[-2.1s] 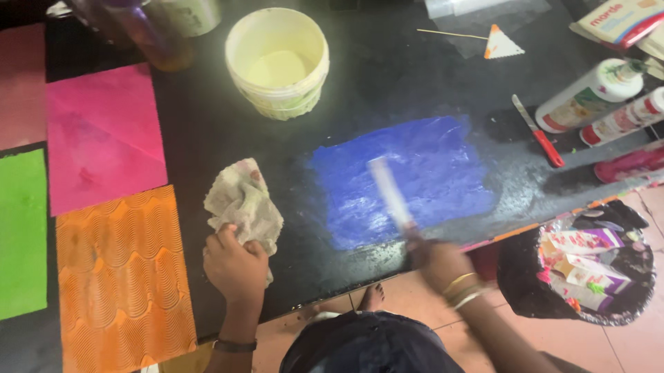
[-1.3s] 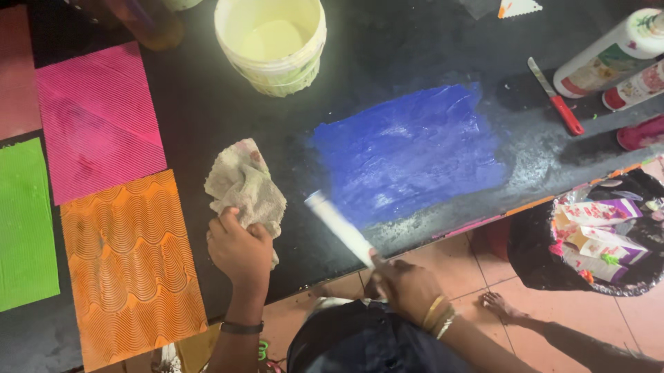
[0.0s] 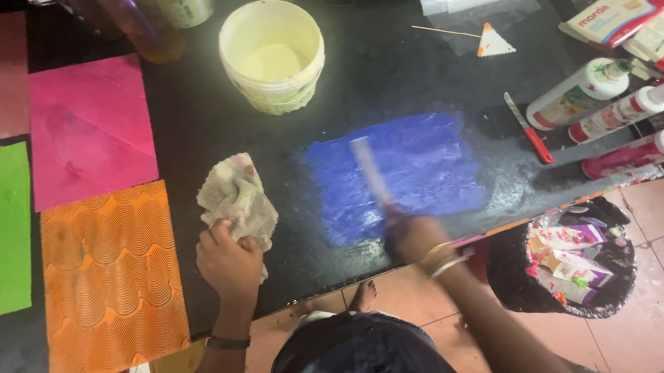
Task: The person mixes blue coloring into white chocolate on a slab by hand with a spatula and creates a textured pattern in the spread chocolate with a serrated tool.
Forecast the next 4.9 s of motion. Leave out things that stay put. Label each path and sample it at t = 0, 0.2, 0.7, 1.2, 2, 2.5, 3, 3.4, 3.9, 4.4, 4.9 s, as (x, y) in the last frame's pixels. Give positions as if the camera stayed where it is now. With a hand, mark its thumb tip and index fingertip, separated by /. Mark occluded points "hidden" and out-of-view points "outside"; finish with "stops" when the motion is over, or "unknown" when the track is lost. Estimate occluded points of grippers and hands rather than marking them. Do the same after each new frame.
long metal spatula: (385, 200) (343, 227) (360, 188) (450, 191) (399, 224) (476, 223) (392, 229) (467, 183) (403, 183) (512, 175) (475, 215)
right hand: (394, 222)/(392, 216) (362, 245)/(353, 225) (367, 210)/(365, 199) (451, 207)/(449, 194) (408, 247)/(404, 235) (470, 246)/(477, 224) (402, 257)/(397, 233) (470, 198)/(472, 195) (423, 203)/(415, 182) (510, 180)/(508, 171) (490, 230)/(467, 226)

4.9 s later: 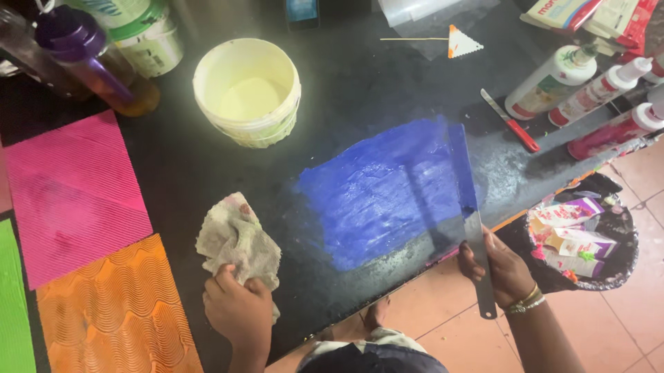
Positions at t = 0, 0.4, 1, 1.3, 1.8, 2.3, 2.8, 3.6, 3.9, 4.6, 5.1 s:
long metal spatula: (472, 220) (490, 237) (492, 227) (488, 246) (509, 232) (502, 229) (499, 225) (502, 234) (503, 230) (504, 233) (530, 236)
small red-handled knife: (509, 120) (509, 120) (509, 120) (509, 120) (541, 147) (557, 229) (559, 207) (590, 180) (569, 231) (596, 179) (573, 223)
left hand: (242, 281)/(228, 266) (250, 283)/(236, 268) (515, 269)/(509, 263) (496, 285)/(498, 282) (508, 269)/(515, 268) (505, 238)/(504, 233) (500, 239)/(498, 245) (504, 246)/(502, 247) (503, 245)/(504, 242) (511, 246)/(506, 252) (523, 238)/(541, 257)
right hand: (490, 232)/(466, 232) (509, 251)/(486, 249) (502, 250)/(484, 238) (520, 152)/(527, 129) (537, 155)/(535, 149) (559, 244)/(545, 227) (557, 221)/(545, 205) (574, 193)/(569, 175) (561, 240)/(549, 226) (581, 186)/(576, 173) (559, 234)/(553, 219)

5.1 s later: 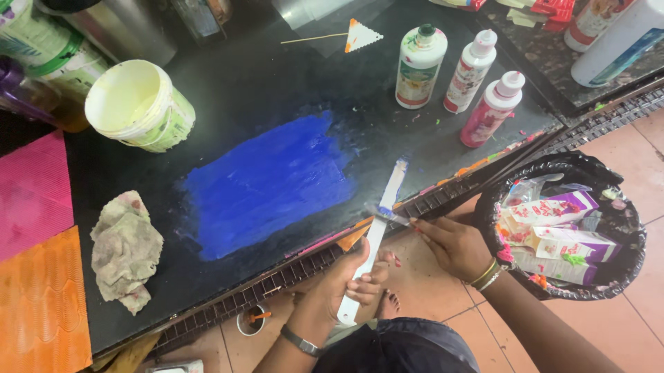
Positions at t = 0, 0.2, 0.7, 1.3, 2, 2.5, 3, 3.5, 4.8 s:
long metal spatula: (373, 236) (376, 241) (368, 240) (356, 251) (349, 251) (354, 252) (338, 250) (296, 253) (417, 204)
small red-handled knife: (411, 223) (409, 227) (443, 173) (468, 227) (448, 220) (431, 203) (453, 231) (374, 84) (374, 84)
left hand: (362, 238)/(387, 260) (364, 241)/(396, 262) (356, 242)/(392, 265) (347, 260)/(377, 281) (339, 264)/(372, 282) (343, 263)/(379, 279) (324, 273)/(362, 278) (301, 285)/(328, 271) (368, 293)/(369, 285)
right hand: (424, 236)/(414, 219) (425, 240)/(410, 222) (450, 178)/(447, 168) (474, 236)/(467, 242) (449, 220)/(448, 237) (438, 227)/(433, 205) (460, 255)/(455, 233) (362, 202)/(359, 195) (422, 228)/(416, 207)

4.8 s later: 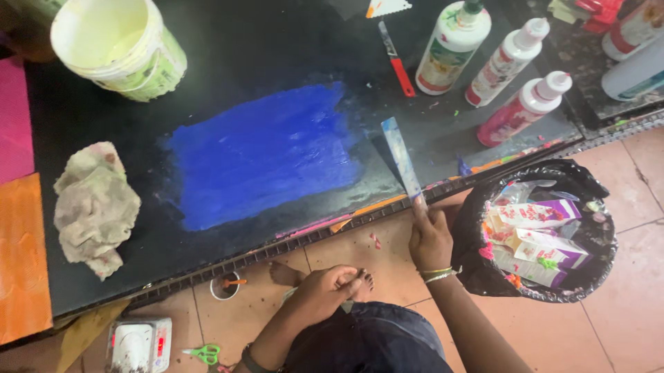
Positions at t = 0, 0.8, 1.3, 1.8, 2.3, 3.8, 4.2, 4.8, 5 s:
long metal spatula: (416, 197) (408, 207) (410, 193) (445, 264) (461, 275) outside (75, 252) (163, 288) (166, 251)
stained beige cloth: (95, 207) (95, 207) (95, 207) (95, 207) (80, 203) outside outside outside outside
left hand: (358, 284)/(358, 275) (360, 286)/(360, 283) (337, 288)/(341, 287) (332, 283)/(338, 275) (134, 221)/(86, 207) outside outside outside outside
right hand: (418, 222)/(415, 199) (415, 225)/(410, 228) (413, 202)/(411, 221) (443, 266)/(449, 285) (451, 284)/(464, 281) (60, 294)/(44, 265) (121, 296)/(98, 251) (190, 313)/(174, 273) (166, 320)/(183, 239)

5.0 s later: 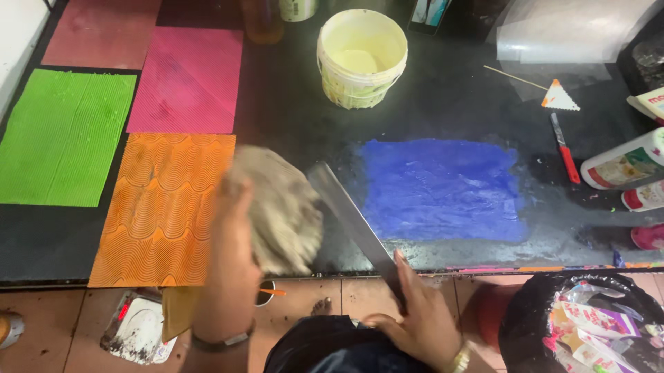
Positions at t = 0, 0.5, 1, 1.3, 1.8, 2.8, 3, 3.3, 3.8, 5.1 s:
long metal spatula: (379, 254) (271, 208) (250, 229) (299, 257) (304, 203) (315, 204) (359, 251) (439, 298) (595, 296) (504, 250)
stained beige cloth: (275, 207) (290, 253) (271, 237) (228, 202) (304, 238) (318, 212) (291, 184) (294, 178) (292, 200) (283, 207)
left hand: (247, 181)/(238, 162) (313, 295)/(305, 245) (275, 236)/(248, 218) (230, 195)/(201, 177) (318, 245)/(278, 205) (338, 217)/(307, 194) (311, 190)/(284, 170) (310, 195)/(267, 161) (306, 211)/(298, 176) (304, 210)/(291, 175)
right hand: (364, 321)/(400, 248) (304, 288)/(293, 252) (298, 291)/(292, 246) (324, 317)/(322, 255) (330, 308)/(350, 230) (348, 300)/(372, 223) (381, 314)/(391, 257) (443, 322)/(436, 321) (574, 318)/(581, 283) (499, 260)/(494, 230)

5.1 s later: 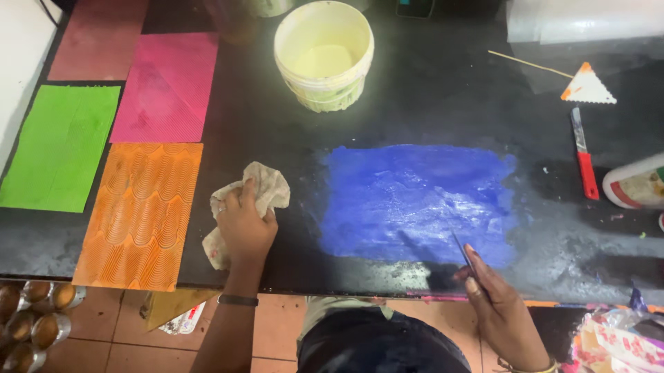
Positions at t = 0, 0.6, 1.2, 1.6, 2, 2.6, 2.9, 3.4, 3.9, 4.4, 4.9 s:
long metal spatula: (476, 274) (456, 288) (453, 291) (420, 269) (393, 236) (390, 232) (386, 235) (390, 254) (384, 281) (381, 309) (378, 331)
left hand: (269, 212)/(251, 179) (264, 211)/(247, 179) (265, 214)/(246, 181) (268, 216)/(247, 179) (267, 225)/(244, 188) (269, 228)/(248, 190) stops
right hand: (469, 285)/(470, 248) (442, 286)/(439, 257) (431, 284)/(426, 253) (388, 234)/(373, 207) (357, 190)/(350, 170) (358, 185)/(354, 166) (354, 185)/(352, 172) (360, 211)/(354, 185) (359, 233)/(350, 207) (359, 259)/(351, 231) (355, 281)/(350, 253)

